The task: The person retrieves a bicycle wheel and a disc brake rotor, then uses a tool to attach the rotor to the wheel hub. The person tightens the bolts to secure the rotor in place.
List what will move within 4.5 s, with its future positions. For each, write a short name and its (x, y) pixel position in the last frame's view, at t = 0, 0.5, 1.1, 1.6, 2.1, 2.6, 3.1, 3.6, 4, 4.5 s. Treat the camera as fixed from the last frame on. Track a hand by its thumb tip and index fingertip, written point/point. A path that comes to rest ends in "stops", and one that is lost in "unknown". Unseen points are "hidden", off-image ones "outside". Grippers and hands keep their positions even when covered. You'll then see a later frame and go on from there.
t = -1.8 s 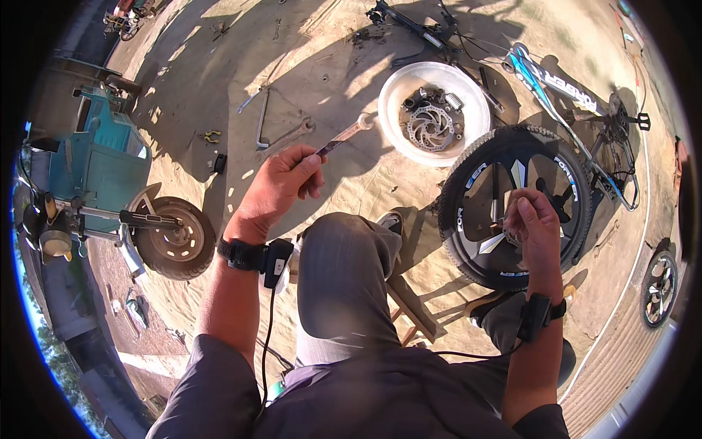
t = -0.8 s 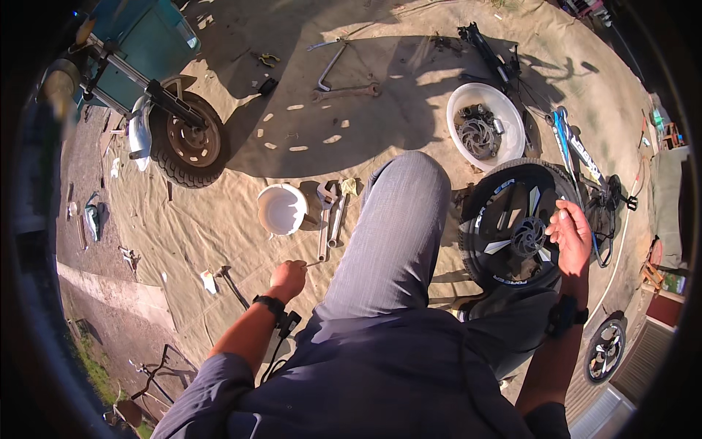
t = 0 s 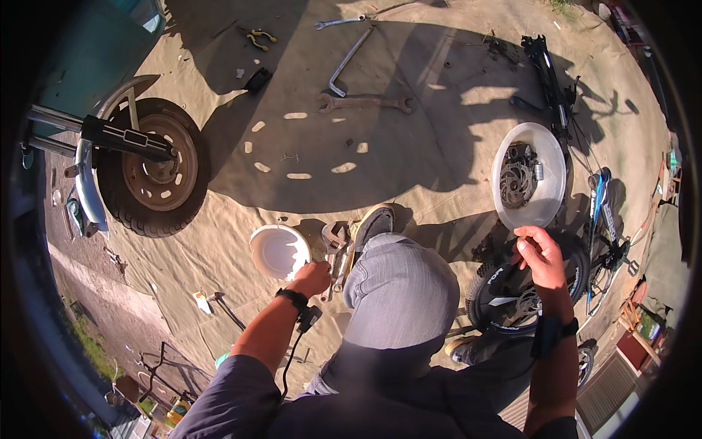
black folding hex multi-tool: (258, 80) (258, 80) (258, 80) (262, 93) (350, 130) (549, 369) (537, 376) (541, 348) (540, 342) (535, 340)
large white plastic basin: (529, 177) (529, 177) (529, 177) (529, 177) (529, 177) (529, 177) (529, 177) (528, 180) (528, 179) (508, 167)
left hand: (326, 274)/(326, 270) (265, 134)/(255, 120) (254, 106)/(243, 97) (256, 98)/(253, 100) (335, 121)/(327, 120) (560, 366)/(562, 363) (542, 205)/(530, 190) (474, 170)/(467, 169) (476, 169)/(471, 165) (446, 158)/(439, 149)
right hand: (519, 244)/(516, 233) (509, 210)/(505, 203) (504, 195)/(500, 192) (496, 204)/(492, 198) (496, 259)/(493, 248) (517, 382)/(558, 343) (521, 377)/(537, 360) (526, 355)/(534, 340) (525, 349)/(533, 334) (522, 346)/(530, 331)

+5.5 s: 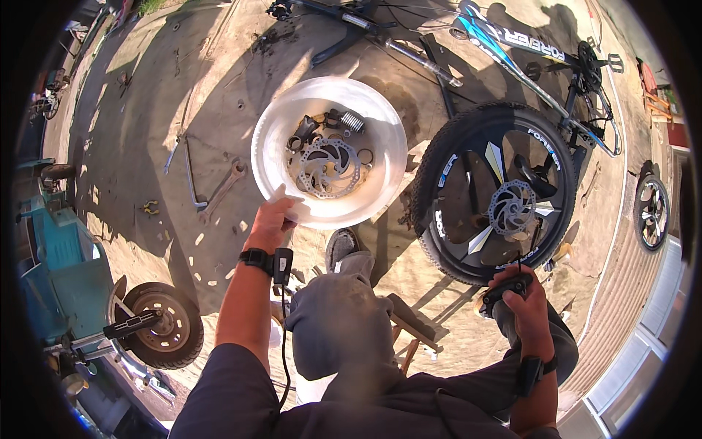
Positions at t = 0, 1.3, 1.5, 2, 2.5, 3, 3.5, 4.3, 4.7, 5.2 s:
black folding hex multi-tool: (507, 289) (506, 289) (506, 290) (505, 291) (506, 292) (508, 291) (507, 289) (502, 286) (508, 285) (495, 280)
large white plastic basin: (329, 153) (253, 137) (255, 129) (282, 121) (277, 102) (243, 92) (223, 111) (197, 150) (184, 99) (213, 65)
left hand: (291, 199)/(292, 190) (221, 187)/(211, 180) (221, 176)/(203, 159) (237, 169)/(223, 131) (235, 158)/(224, 117) (203, 150)/(185, 111) (202, 163)/(181, 130) (190, 198)/(178, 192) (178, 154)/(188, 157) (289, 189)/(286, 185)
right hand: (505, 297)/(510, 268) (506, 297)/(510, 268) (506, 298)/(510, 269) (504, 300)/(509, 269) (505, 301)/(510, 270) (507, 300)/(512, 270) (505, 298)/(508, 267) (500, 293)/(504, 264) (507, 294)/(511, 263) (496, 287)/(497, 257)

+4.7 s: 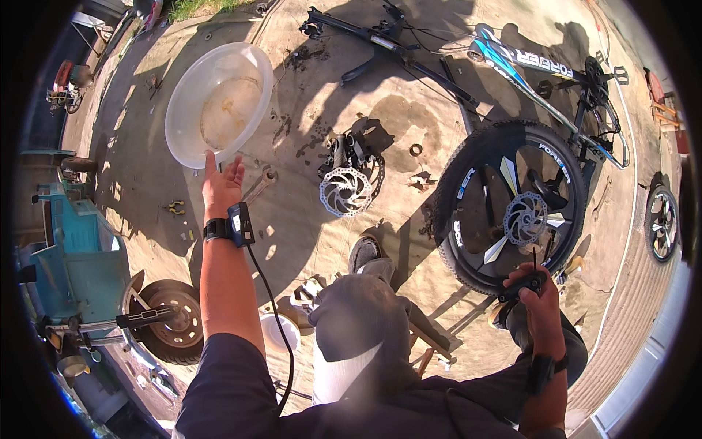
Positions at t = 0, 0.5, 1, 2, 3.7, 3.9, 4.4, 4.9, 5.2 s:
black folding hex multi-tool: (521, 286) (509, 281) (506, 277) (500, 263) (493, 255) (493, 255) (485, 255) (483, 257) (489, 256)
large white plastic basin: (219, 105) (249, 76) stops
silver disc brake rotor: (346, 191) (346, 191) (347, 191) (308, 226) (298, 220) stops
black curved bicycle part: hidden hidden hidden (334, 167) (348, 213) (351, 216) (308, 230) (285, 224) (285, 224)
left hand: (212, 156)/(220, 160) (317, 196)/(314, 193) (333, 196)/(324, 180) (285, 224)/(284, 220) (335, 222)/(327, 214) (349, 230)/(343, 222) (305, 250)/(302, 247) (323, 222)/(320, 216) (330, 205)/(328, 198)
right hand: (521, 294)/(524, 266) (510, 287)/(511, 260) (506, 280)/(507, 257) (498, 268)/(499, 244) (492, 261)/(493, 237) stops

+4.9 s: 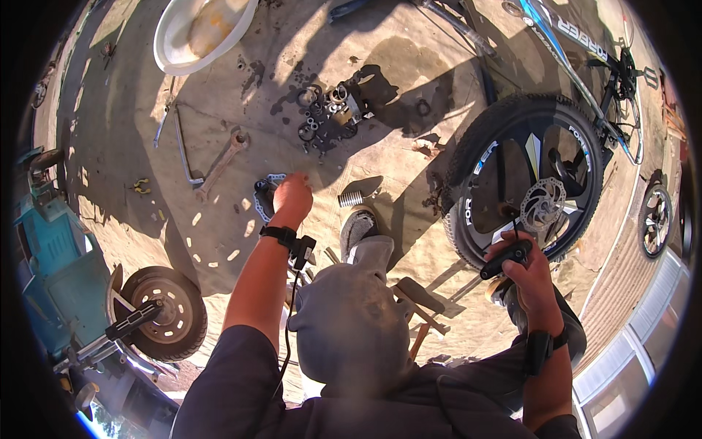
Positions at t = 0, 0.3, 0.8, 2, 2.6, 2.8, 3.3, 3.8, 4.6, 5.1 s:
black folding hex multi-tool: (505, 259) (512, 259) (513, 257) (555, 367) (562, 366) (560, 363) (558, 362) (568, 358) (562, 367) (561, 368)
small steel bolt: hidden hidden hidden (608, 349) (596, 346) (593, 344) (592, 349) (587, 341) stops
left hand: (309, 188)/(305, 180) (317, 168)/(313, 159) (317, 168)/(311, 161) (606, 353)/(617, 343) (599, 344)/(600, 341) (598, 343)/(595, 340) (595, 348)/(596, 343) (590, 340)/(591, 335) stops
right hand: (505, 267)/(505, 235) (510, 268)/(510, 235) (513, 263)/(512, 232) (535, 382)/(569, 351) (547, 381)/(574, 347) (546, 377)/(573, 344) (545, 376)/(569, 343) (550, 373)/(578, 342) (565, 370)/(568, 348) (577, 369)/(560, 346)

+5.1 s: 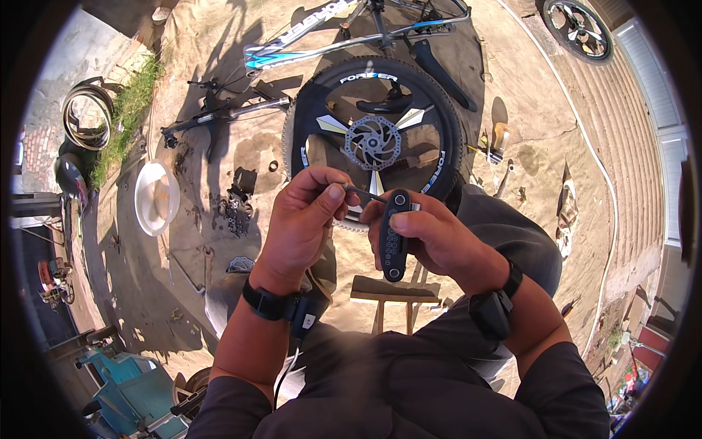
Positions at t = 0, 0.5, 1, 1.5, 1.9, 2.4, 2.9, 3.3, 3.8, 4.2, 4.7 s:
black folding hex multi-tool: (395, 235) (397, 234) (383, 232) (377, 215) (367, 206) (350, 185) (340, 163) (347, 161) stops
left hand: (333, 186)/(342, 180) (336, 189)/(343, 182) (334, 183)/(347, 178) (352, 209)/(354, 193) (368, 228)/(360, 193) (364, 192)/(344, 166) (357, 165)/(337, 153) (361, 164)/(344, 157) stops
right hand: (392, 218)/(368, 218) (389, 226)/(368, 214) (377, 239)/(366, 206) (369, 223)/(371, 198) (356, 209)/(364, 193) (361, 172)/(344, 174) (378, 156)/(376, 155) (391, 151)/(406, 141) (387, 153)/(397, 143) stops

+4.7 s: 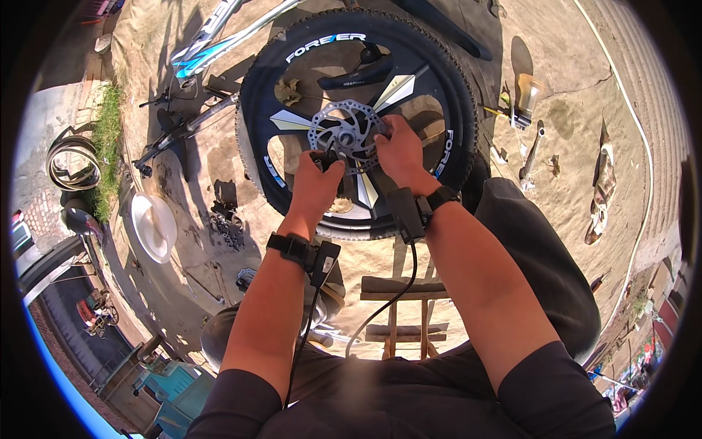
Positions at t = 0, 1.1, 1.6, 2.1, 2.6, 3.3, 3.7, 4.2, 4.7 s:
black folding hex multi-tool: (325, 159) (321, 144) (323, 146) (335, 139) (331, 140) (317, 137) (341, 132) (337, 147) (342, 154)
left hand: (342, 160)/(323, 156) (332, 157)/(312, 138) (323, 164)/(322, 131) (314, 150)/(331, 119) (313, 147)/(328, 111) (332, 135)/(302, 125) (337, 151)/(333, 118) (332, 164)/(325, 135) (331, 137)/(330, 145)
right hand: (378, 135)/(385, 121) (376, 137)/(381, 123) (375, 138)/(380, 123) (329, 154)/(338, 133) (322, 155)/(330, 138) (328, 162)/(338, 140) (344, 147)/(350, 118) (335, 153)/(346, 132) (340, 159)/(354, 141)

